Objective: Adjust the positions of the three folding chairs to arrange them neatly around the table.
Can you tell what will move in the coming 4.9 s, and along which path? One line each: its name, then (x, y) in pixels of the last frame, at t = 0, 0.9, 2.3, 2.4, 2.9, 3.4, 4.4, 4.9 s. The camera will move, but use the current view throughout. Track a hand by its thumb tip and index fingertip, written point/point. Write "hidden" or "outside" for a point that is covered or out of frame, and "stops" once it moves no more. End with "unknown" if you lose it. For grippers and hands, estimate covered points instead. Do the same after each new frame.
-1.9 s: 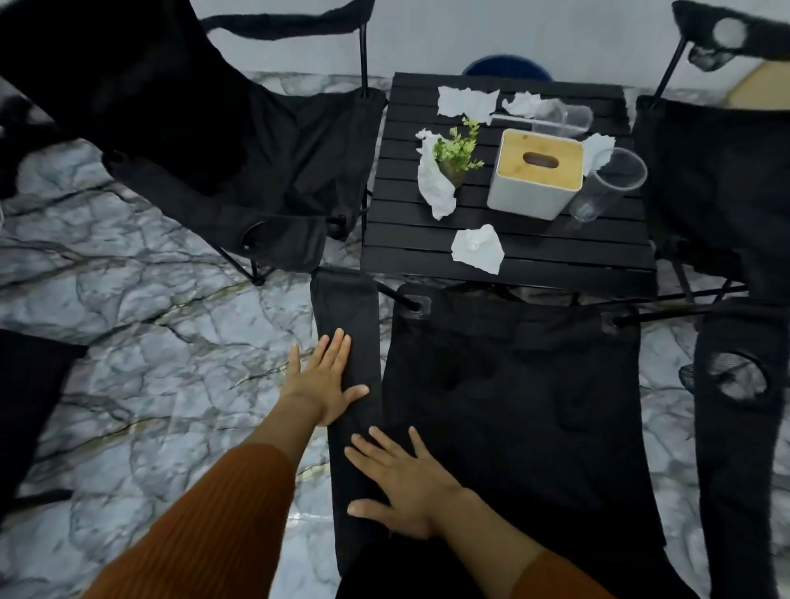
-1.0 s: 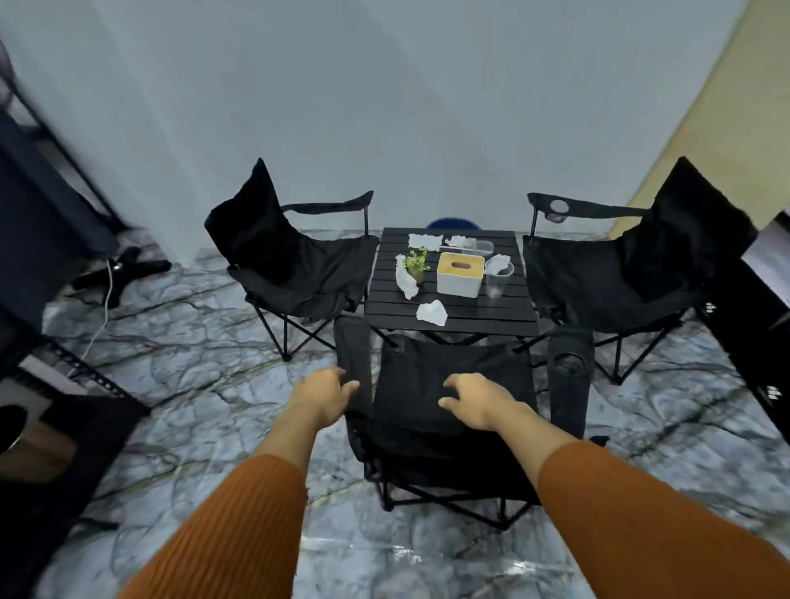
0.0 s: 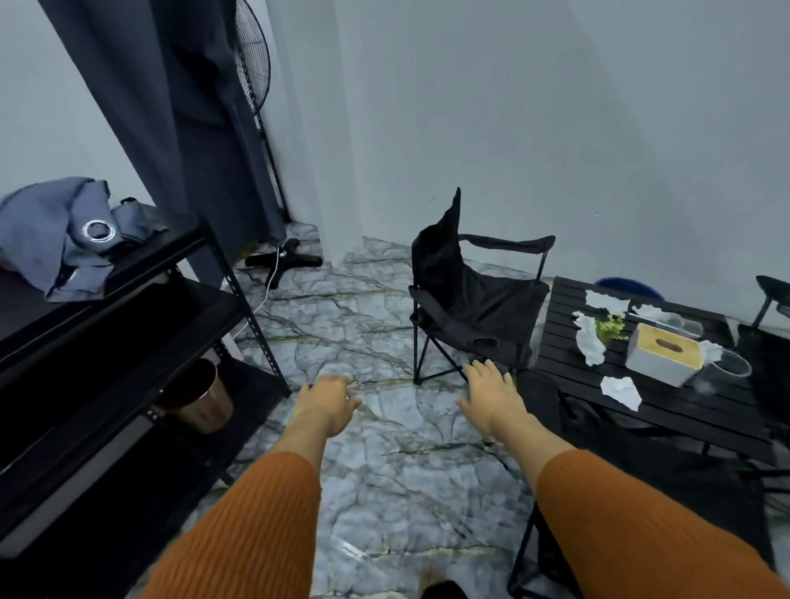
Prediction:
black folding chair: (475, 303) (475, 303) (475, 303) (475, 303) (475, 303) (479, 291) (469, 270) (467, 250)
left hand: (359, 394)/(346, 381) (335, 224)/(330, 212) (486, 166)/(497, 161) (493, 168)/(506, 163) (454, 187)/(477, 198) (453, 199)/(462, 202) (456, 194)/(456, 198) (457, 186)/(461, 195)
right hand: (459, 393)/(467, 359) (370, 222)/(380, 207) (495, 184)/(515, 185) (499, 187)/(518, 190) (435, 204)/(445, 234) (424, 254)/(427, 257) (412, 255)/(416, 254) (419, 220)/(418, 233)

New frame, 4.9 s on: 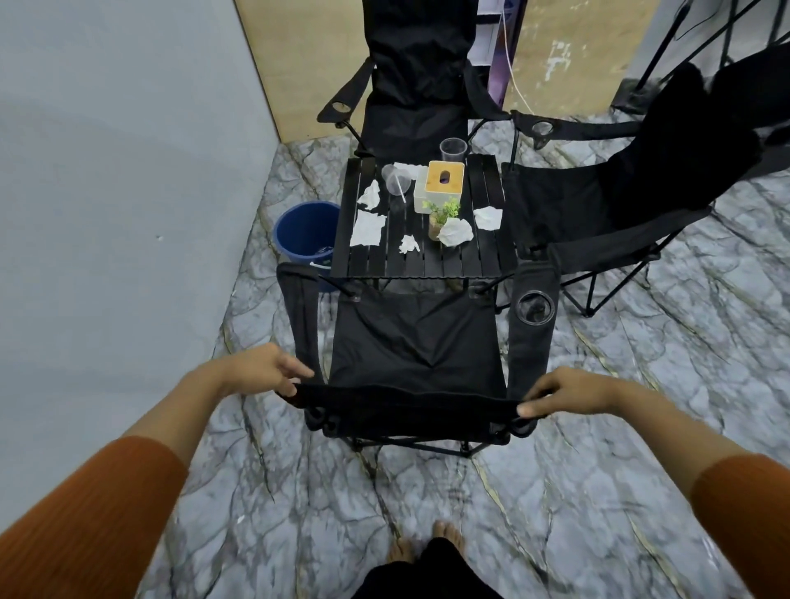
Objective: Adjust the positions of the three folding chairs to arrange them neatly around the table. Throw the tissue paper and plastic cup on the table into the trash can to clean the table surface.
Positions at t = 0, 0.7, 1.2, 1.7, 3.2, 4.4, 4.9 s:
black folding chair: (416, 358) (429, 330) stops
left hand: (289, 393)/(310, 379) (385, 330)/(377, 300) (401, 347)/(388, 319) (392, 365)/(379, 339) (216, 231)/(217, 228) (273, 117)/(278, 114) (339, 167)/(347, 167)
right hand: (518, 414)/(527, 414) (426, 333)/(435, 311) (410, 365)/(427, 340) (413, 386)/(428, 364) (285, 221)/(298, 209) (323, 143)/(335, 143) (348, 200)/(366, 189)

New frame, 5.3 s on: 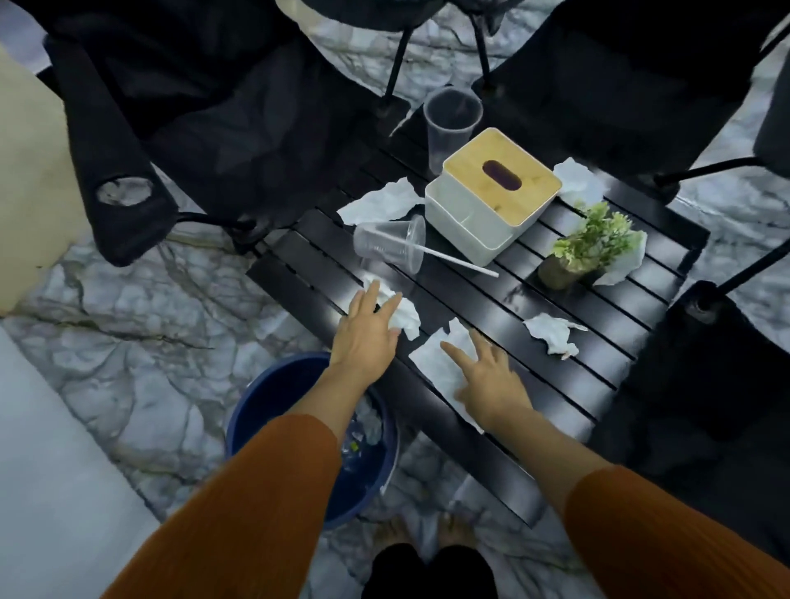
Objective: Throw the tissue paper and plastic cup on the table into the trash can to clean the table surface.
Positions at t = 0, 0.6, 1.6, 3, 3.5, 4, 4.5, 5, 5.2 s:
flat white tissue: (442, 363) (366, 395) (324, 441) (324, 441) (324, 441) (324, 441) hidden hidden hidden
crumpled white tissue: (397, 310) (298, 377) hidden hidden hidden hidden hidden hidden hidden
long crumpled white tissue: (380, 204) (380, 204) (380, 204) (325, 247) (258, 416) (273, 437) hidden hidden hidden
clear plastic cup with straw: (390, 243) (390, 243) (390, 243) (377, 295) (324, 427) (319, 445) hidden hidden hidden
left hand: (394, 326)/(395, 292) (293, 384)/(294, 382) (273, 287)/(277, 276) (310, 265)/(308, 269) (259, 441)/(257, 443) (254, 466)/(256, 460) (413, 315)/(411, 302) (568, 331)/(557, 308) (581, 344)/(567, 312)
right hand: (465, 388)/(445, 341) (372, 402)/(363, 396) (349, 294)/(381, 291) (363, 276)/(417, 289) (296, 436)/(347, 388) (321, 443)/(354, 409) (536, 352)/(544, 344) (631, 317)/(661, 306) (608, 289)/(653, 258)

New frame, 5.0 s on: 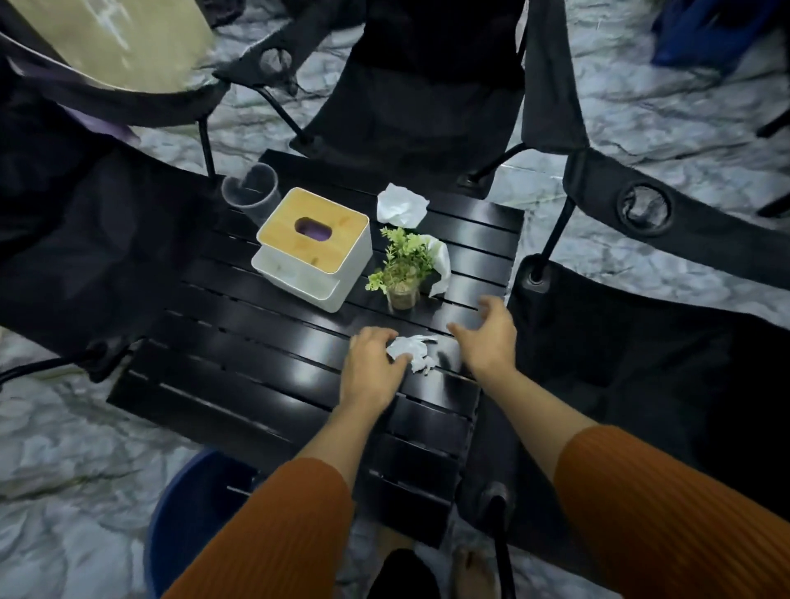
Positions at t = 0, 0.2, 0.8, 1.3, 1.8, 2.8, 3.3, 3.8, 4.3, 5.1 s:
small crumpled white tissue: (413, 352) (424, 349) (390, 355) (203, 478) (178, 594) hidden hidden hidden hidden hidden
rounded crumpled white tissue: (438, 263) (438, 263) (442, 298) (264, 428) (204, 579) hidden hidden hidden hidden hidden
squarish crumpled white tissue: (401, 205) (401, 205) (401, 205) (401, 205) (401, 205) (401, 205) (395, 203) (400, 224) (333, 165) (152, 506)
clear plastic cup: (253, 194) (253, 194) (253, 194) (253, 194) (253, 194) (253, 194) (253, 194) (253, 186) (170, 165) hidden
left hand: (407, 353)/(396, 334) (433, 356)/(417, 329) (390, 348)/(386, 340) (191, 476)/(187, 473) outside/(160, 597) (262, 249)/(237, 231) (290, 176)/(218, 153) (279, 184)/(225, 161) (205, 169)/(120, 137) outside
right hand: (453, 322)/(478, 302) (437, 299)/(464, 260) (451, 310)/(452, 321) (277, 433)/(290, 449) (229, 588)/(234, 561) (358, 230)/(358, 213) (388, 204)/(395, 184) (406, 219)/(400, 218) (322, 165)/(322, 160) (126, 553)/(133, 528)

